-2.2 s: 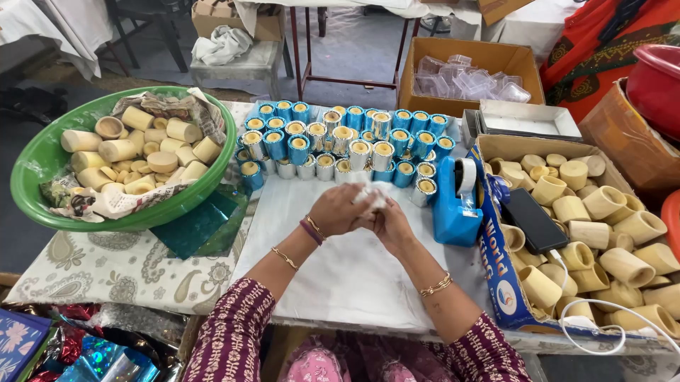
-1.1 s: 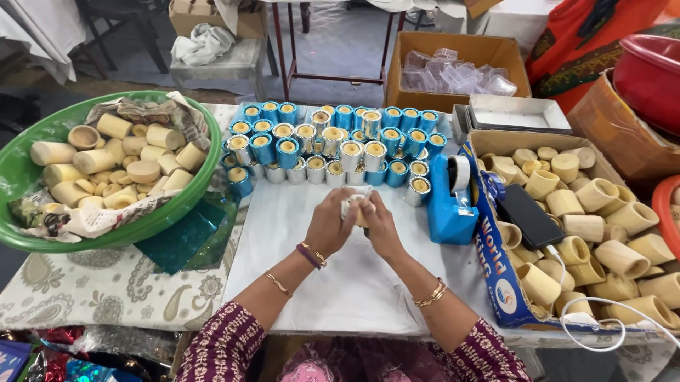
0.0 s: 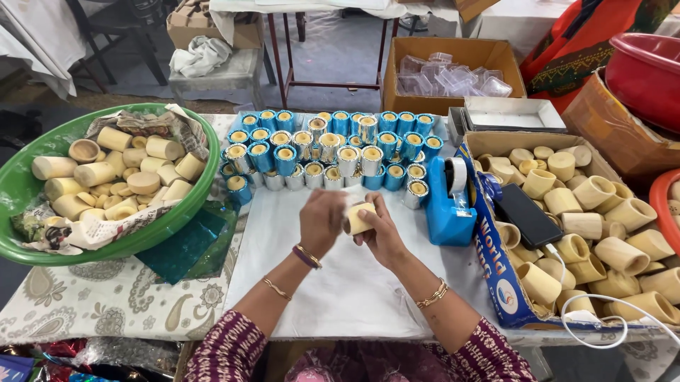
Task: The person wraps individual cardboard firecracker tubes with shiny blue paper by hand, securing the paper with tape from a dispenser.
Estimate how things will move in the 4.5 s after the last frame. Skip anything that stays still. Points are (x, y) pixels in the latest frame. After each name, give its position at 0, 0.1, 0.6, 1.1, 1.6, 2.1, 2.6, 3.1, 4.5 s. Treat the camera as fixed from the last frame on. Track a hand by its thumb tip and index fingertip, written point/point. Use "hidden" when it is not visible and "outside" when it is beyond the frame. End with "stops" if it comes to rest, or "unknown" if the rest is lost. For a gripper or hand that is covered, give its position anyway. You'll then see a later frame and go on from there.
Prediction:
pale cardboard tube: (360, 219) (360, 217) (371, 223) (373, 226) (371, 222) (365, 210) (359, 201) (341, 219) (359, 232)
white wiping cloth: (351, 198) (346, 200) (365, 215) (365, 225) (352, 232) (353, 216) (342, 204) (331, 217) (348, 221)
left hand: (344, 202)/(345, 199) (335, 200)/(345, 192) (358, 225)/(359, 208) (359, 226)/(364, 212) (354, 221)/(364, 225) (353, 214)/(352, 193) (337, 202)/(346, 190) (326, 192)/(338, 206) (365, 216)/(350, 214)
right hand: (364, 210)/(365, 204) (369, 204)/(361, 200) (380, 204)/(371, 203) (375, 204)/(367, 212) (369, 227)/(376, 210) (358, 221)/(356, 195) (359, 212)/(366, 203) (339, 238)/(338, 233) (370, 203)/(359, 196)

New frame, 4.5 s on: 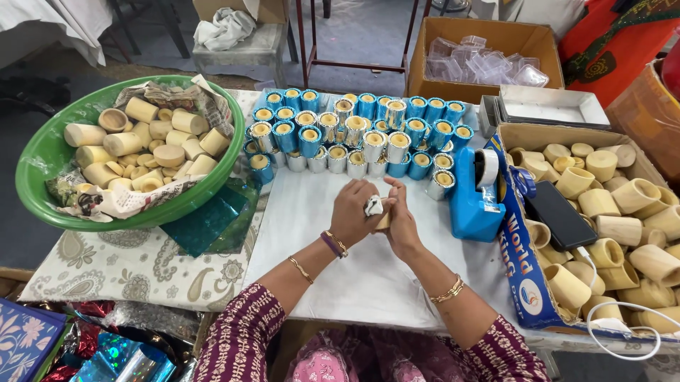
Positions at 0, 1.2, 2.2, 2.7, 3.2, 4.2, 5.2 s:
pale cardboard tube: (382, 218) (405, 209) (386, 218) (378, 188) (377, 200) (381, 205) (383, 205)
white wiping cloth: (373, 206) (383, 213) (371, 231) (363, 193) (239, 133) (139, 173) (139, 173)
shiny blue foil sheet: hidden hidden hidden hidden hidden (232, 205) (247, 182)
left hand: (392, 202)/(375, 199) (392, 202)/(389, 208) (381, 202)/(389, 233) (377, 192)/(372, 171) (265, 148)/(247, 129) (222, 213)/(217, 215) (248, 190)/(234, 191)
right hand: (397, 188)/(385, 180) (404, 196)/(402, 200) (397, 201)/(384, 207) (381, 198)/(381, 176) (370, 206)/(382, 198) (371, 216)/(380, 197) (372, 217)/(382, 191)

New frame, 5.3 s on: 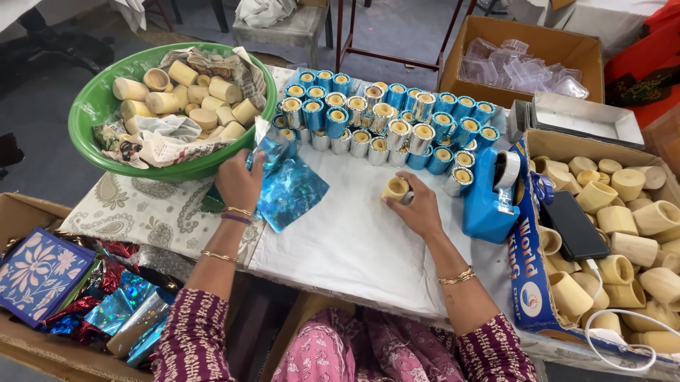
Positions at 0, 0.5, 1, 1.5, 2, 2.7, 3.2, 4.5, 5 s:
pale cardboard tube: (395, 191) (388, 218) (389, 216) (411, 224) (426, 178) (402, 204) (386, 187) (383, 180) (399, 198)
shiny blue foil sheet: (271, 146) (372, 185) (379, 183) (389, 191) (404, 203) (390, 222) (405, 188) (390, 219) (398, 206)
shiny blue foil sheet: (291, 194) (286, 191) (251, 172) (240, 183) stops
left hand: (264, 153)/(252, 157) (362, 211)/(358, 193) (270, 178)/(248, 161) (372, 213)/(378, 196) (396, 251)/(415, 216) (394, 211)/(402, 185) (386, 195)/(373, 182) (372, 180)/(381, 169) (394, 206)/(393, 187)
right hand: (384, 200)/(398, 175) (380, 220)/(382, 204) (383, 210)/(389, 200) (400, 225)/(392, 198) (422, 182)/(427, 166) (399, 222)/(409, 197) (406, 205)/(419, 180) (407, 194)/(414, 191) (421, 183)/(433, 169)

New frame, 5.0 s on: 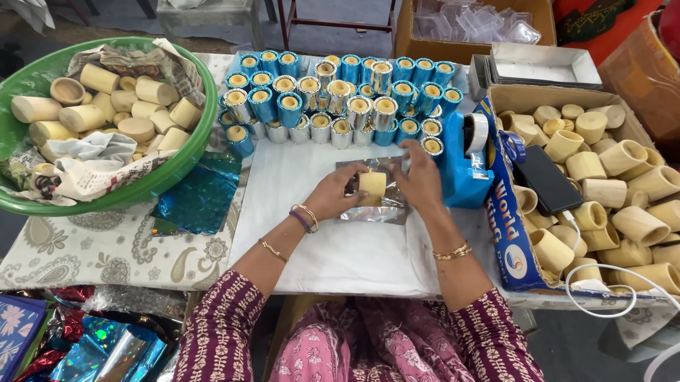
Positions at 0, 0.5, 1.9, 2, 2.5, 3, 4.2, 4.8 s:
right hand: (391, 165)/(401, 148) (387, 214)/(384, 211) (490, 164)/(495, 167) (482, 169)/(496, 173) (483, 162)/(485, 164) (478, 186)/(496, 166) (372, 178)/(373, 166) (397, 164)/(392, 158)

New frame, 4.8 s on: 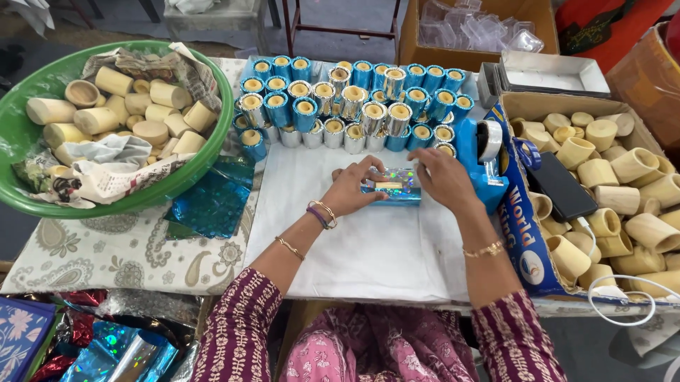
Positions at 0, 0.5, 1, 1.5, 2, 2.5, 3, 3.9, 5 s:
strip of clear tape: hidden hidden hidden hidden hidden hidden hidden (500, 167) (492, 192)
left hand: (388, 199)/(381, 173) (387, 201)/(386, 188) stops
right hand: (417, 166)/(411, 160) (397, 175)/(397, 159) (405, 183)/(402, 173) (398, 207)/(395, 188) (407, 321)/(425, 321) outside (482, 208)/(488, 211) (501, 166)/(507, 173) (474, 198)/(498, 183)

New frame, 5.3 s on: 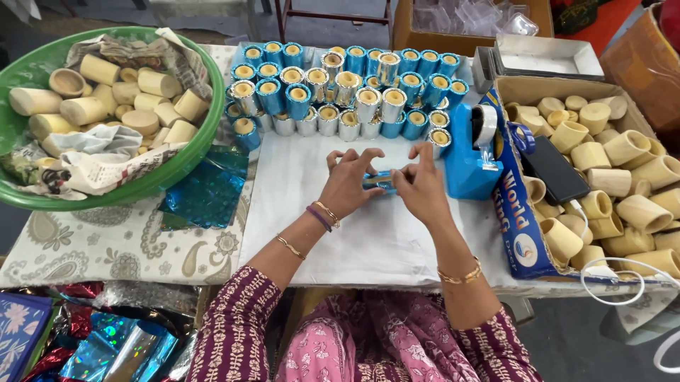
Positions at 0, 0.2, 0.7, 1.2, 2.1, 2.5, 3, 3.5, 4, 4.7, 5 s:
pale cardboard tube: (382, 184) (379, 183) (382, 182) (386, 181) (378, 179) (376, 170) (384, 159) (385, 162) (384, 161) (379, 164) (380, 164)
shiny blue foil sheet: (381, 183) (379, 182) (383, 180) (386, 180) (378, 179) (376, 170) (386, 158) (387, 161) (385, 161) (379, 164) (380, 164)
strip of clear tape: hidden hidden hidden hidden hidden hidden (488, 150) (492, 156) (424, 174) (379, 160) (380, 160)
left hand: (383, 193)/(384, 158) (382, 194)/(384, 157) (383, 192)/(381, 164) (383, 193)/(379, 177) (379, 189)/(376, 174) (374, 181)/(373, 164) (373, 173)/(372, 169) (373, 175)/(371, 171) (375, 177)/(373, 157) (371, 179)/(372, 159) (372, 180)/(369, 163)
right hand: (395, 170)/(413, 157) (389, 171)/(405, 155) (392, 177)/(404, 163) (392, 181)/(406, 165) (387, 194)/(384, 165) (382, 183)/(378, 158) (498, 148)/(506, 154) (500, 160)/(508, 156) (419, 175)/(433, 168) (382, 166)/(397, 153) (381, 167)/(398, 155)

